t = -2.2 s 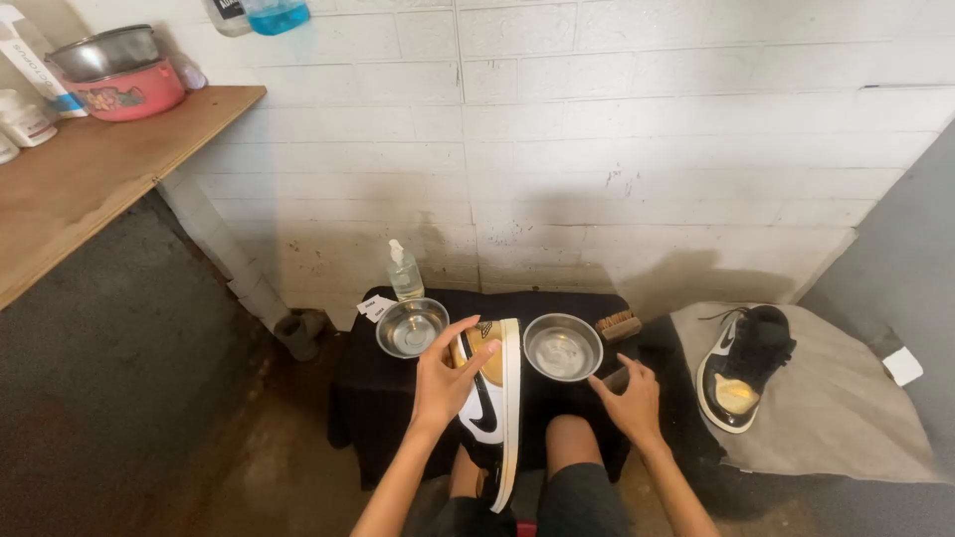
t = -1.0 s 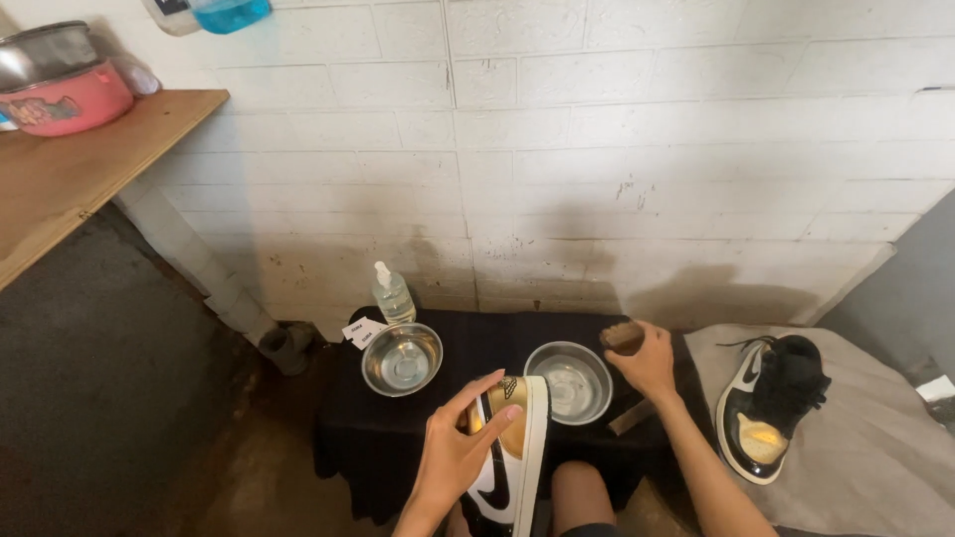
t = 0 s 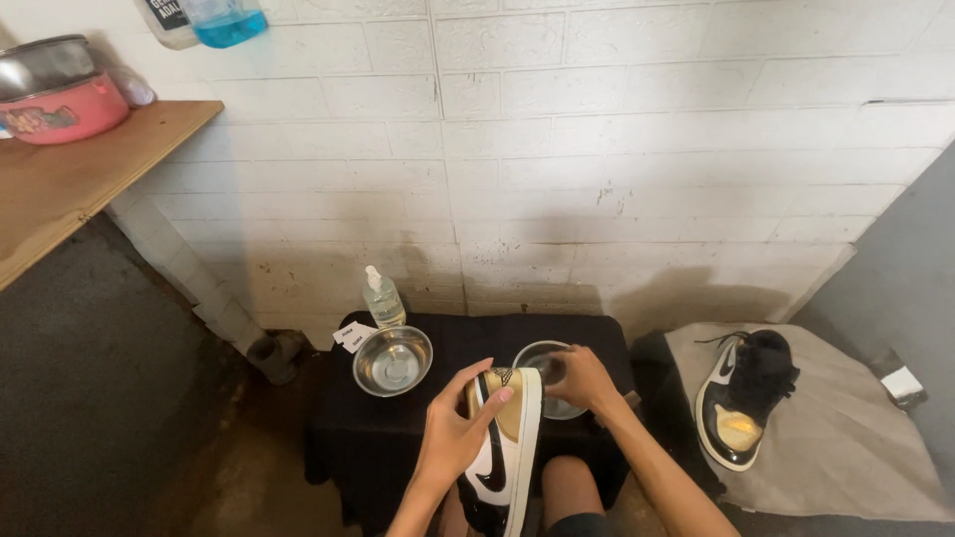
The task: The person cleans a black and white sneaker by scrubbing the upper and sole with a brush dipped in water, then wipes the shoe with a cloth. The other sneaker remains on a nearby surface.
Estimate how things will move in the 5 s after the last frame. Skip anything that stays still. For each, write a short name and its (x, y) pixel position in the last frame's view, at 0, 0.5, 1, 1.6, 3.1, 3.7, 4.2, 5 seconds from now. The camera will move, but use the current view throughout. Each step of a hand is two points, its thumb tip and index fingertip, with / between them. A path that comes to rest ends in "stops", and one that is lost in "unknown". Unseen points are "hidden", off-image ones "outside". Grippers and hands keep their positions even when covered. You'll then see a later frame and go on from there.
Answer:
black, white and gold sneaker: (501, 452) (504, 455) (514, 464) (505, 479) (495, 491) (494, 495) (498, 499) (500, 490)
wooden brush with tan bristles: (552, 368) (562, 361) (565, 373) (570, 411) (519, 520) (520, 473) (522, 438) (522, 490)
left hand: (507, 392)/(495, 362) (513, 391)/(497, 357) (522, 399)/(515, 375) (504, 389)/(504, 359) (506, 443)/(515, 380) (506, 416)/(526, 384) (503, 412)/(527, 385) (512, 410)/(525, 376)
right hand: (544, 392)/(549, 353) (546, 376)/(563, 344) (551, 394)/(565, 356) (569, 454)/(574, 383) outside/(507, 505) (510, 510)/(519, 453) (517, 475)/(535, 418) (512, 530)/(517, 468)

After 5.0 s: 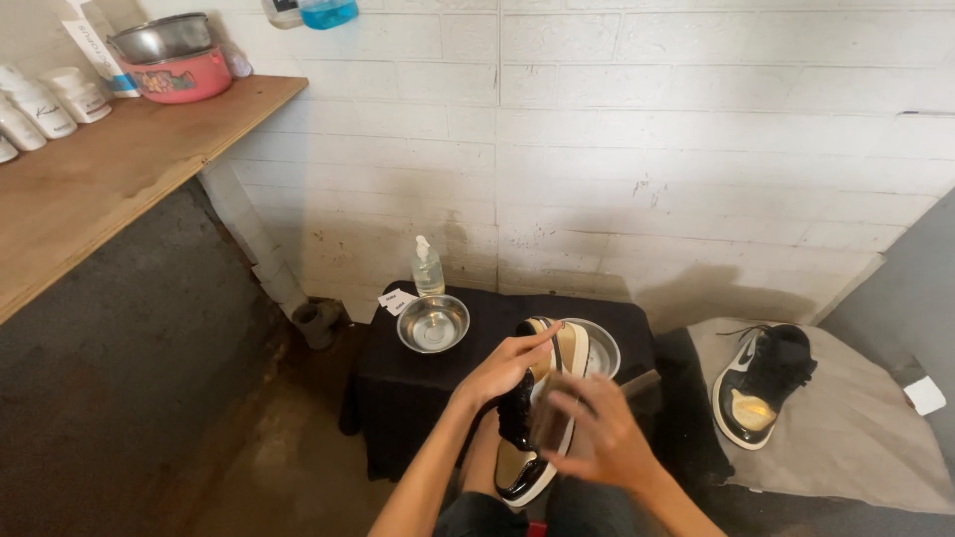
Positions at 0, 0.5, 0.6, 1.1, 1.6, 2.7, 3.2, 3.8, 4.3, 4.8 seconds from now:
black, white and gold sneaker: (534, 413) (532, 411) (533, 414) (536, 409) (543, 409) (543, 406) (540, 415) (565, 414) (563, 431) (559, 445)
wooden brush with tan bristles: (554, 415) (560, 412) (569, 392) (554, 428) (537, 499) (547, 463) (568, 434) (555, 431) (587, 362) (576, 382)
left hand: (550, 345)/(562, 323) (548, 341)/(555, 319) (548, 342)/(555, 321) (556, 351)/(562, 321) (558, 356)/(560, 320) (554, 360)/(559, 320) (557, 354)/(573, 331) (545, 345)/(574, 329) (543, 359)/(573, 336) (556, 394)/(556, 335)
right hand: (541, 452)/(551, 394) (552, 448)/(558, 399) (565, 429)/(582, 366) (539, 456)/(551, 395) (528, 534)/(519, 471) (531, 506)/(540, 437) (561, 478)/(559, 412) (539, 470)/(545, 404) (577, 382)/(589, 324) (566, 415)/(561, 346)

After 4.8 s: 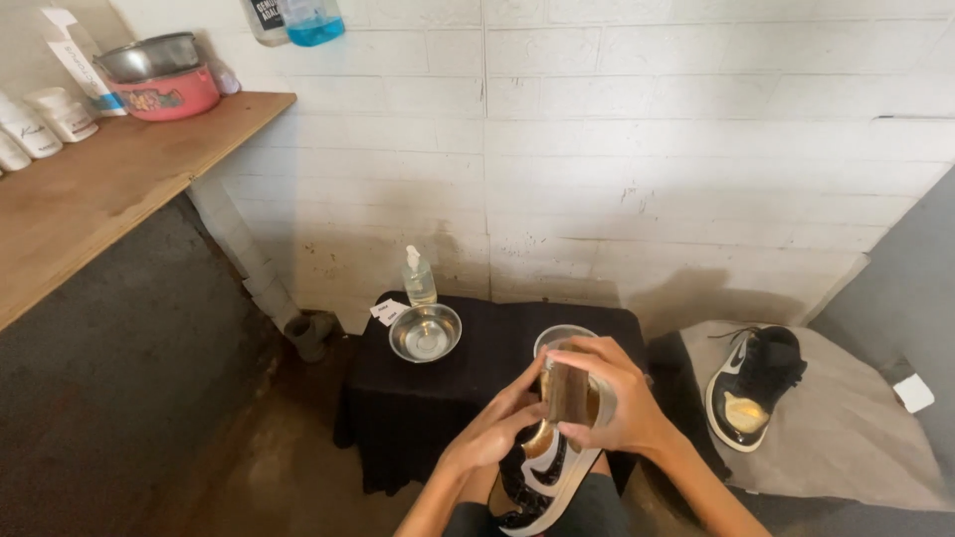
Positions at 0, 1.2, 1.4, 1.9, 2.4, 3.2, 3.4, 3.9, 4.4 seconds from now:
black, white and gold sneaker: (552, 455) (556, 463) (558, 462) (546, 458) (549, 455) (536, 450) (526, 432) (515, 469) (525, 483)
wooden brush with tan bristles: (567, 391) (576, 410) (589, 378) (587, 443) (608, 424) (600, 487) (565, 506) (552, 482) (530, 457)
left hand: (548, 404)/(547, 344) (560, 449)/(527, 350) (561, 451)/(534, 353) (556, 439)/(532, 346) (555, 438)/(538, 346) (523, 451)/(495, 375) (522, 480)/(497, 399) (529, 518)/(515, 431) (526, 524)/(499, 422)
right hand: (558, 425)/(551, 356) (574, 438)/(565, 370) (587, 397)/(585, 346) (570, 488)/(580, 416) (594, 461)/(608, 388) (583, 532)/(599, 446) outside/(550, 478) (550, 498)/(542, 441) (522, 478)/(518, 424)

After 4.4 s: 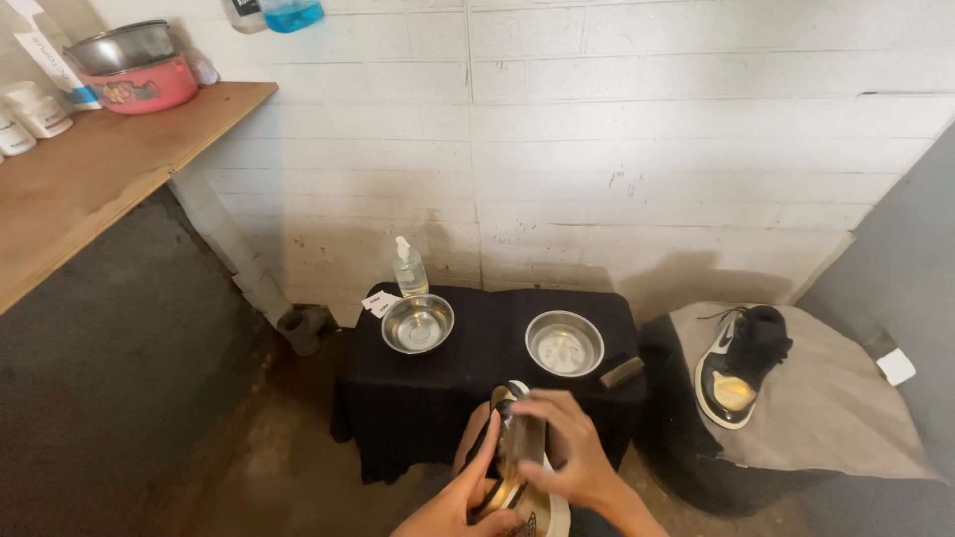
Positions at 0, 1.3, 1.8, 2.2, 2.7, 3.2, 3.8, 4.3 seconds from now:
black, white and gold sneaker: (519, 470) (507, 463) (504, 473) (510, 464) (514, 430) (510, 439) (508, 438) (513, 449)
wooden brush with tan bristles: (524, 445) (536, 471) (540, 464) (537, 455) (529, 464) (549, 397) (528, 429) (535, 387)
left hand: (521, 511)/(492, 411) (505, 482)/(464, 413) (502, 461)/(505, 430) (504, 463)/(501, 436) (500, 451)/(497, 417) stops
right hand: (516, 466)/(512, 412) (541, 490)/(528, 438) (539, 467)/(539, 431) (539, 473)/(543, 424) (519, 507)/(526, 435) (538, 417)/(562, 369) (522, 469)/(531, 404) (524, 422)/(532, 357)

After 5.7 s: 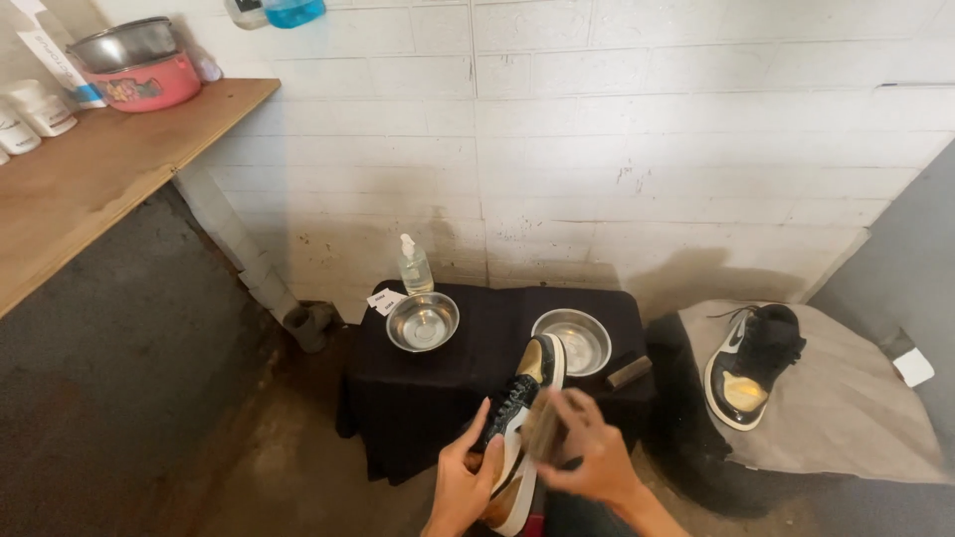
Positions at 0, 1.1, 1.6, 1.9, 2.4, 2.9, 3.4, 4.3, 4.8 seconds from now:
black, white and gold sneaker: (519, 425) (540, 442) (543, 441) (541, 442) (535, 425) (529, 434) (525, 451) (532, 457) (536, 454)
wooden brush with tan bristles: (545, 428) (556, 384) (549, 373) (528, 384) (589, 358) (589, 356) (558, 371) (536, 382) (567, 353)
left hand: (498, 441)/(489, 399) (535, 470)/(532, 428) (540, 469)/(533, 426) (537, 467)/(530, 425) (550, 481)/(544, 437) (536, 387)/(526, 334) (543, 394)/(533, 347) (548, 413)/(500, 338) (551, 414)/(507, 339)
right hand: (535, 462)/(551, 391) (547, 413)/(535, 359) (540, 396)/(546, 350) (515, 407)/(524, 362) (594, 353)/(586, 331) (603, 360)/(591, 330) (544, 389)/(565, 339) (519, 398)/(535, 347) (546, 370)/(567, 323)

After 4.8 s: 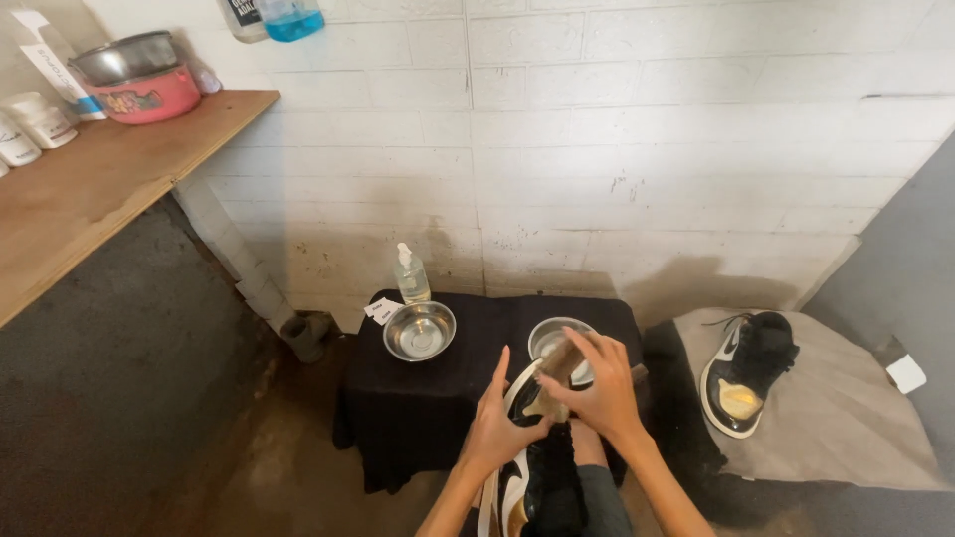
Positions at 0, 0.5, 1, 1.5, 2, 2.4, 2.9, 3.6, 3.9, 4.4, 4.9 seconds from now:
black, white and gold sneaker: (533, 462) (522, 450) (510, 447) (496, 444) (510, 455) (497, 449) (499, 452) (497, 453) (499, 463) (500, 446) (505, 451)
wooden brush with tan bristles: (563, 361) (569, 404) (556, 431) (536, 445) (553, 404) (539, 421) (545, 430) (532, 415) (518, 403) (508, 496) (531, 399)
left hand: (547, 422)/(503, 347) (527, 410)/(507, 354) (516, 408)/(502, 359) (497, 399)/(473, 346) (512, 404)/(477, 355) (501, 401)/(487, 388) (506, 396)/(486, 340) (513, 373)/(516, 349) (500, 356)/(521, 346) (517, 389)/(511, 344) (520, 381)/(517, 341)
right hand: (542, 378)/(563, 330) (563, 420)/(574, 379) (554, 452)/(557, 406) (536, 468)/(537, 417) (538, 423)/(556, 375) (536, 433)/(540, 395) (548, 432)/(545, 399) (528, 432)/(535, 382) (503, 447)/(518, 369) outside/(489, 463) (521, 428)/(544, 364)

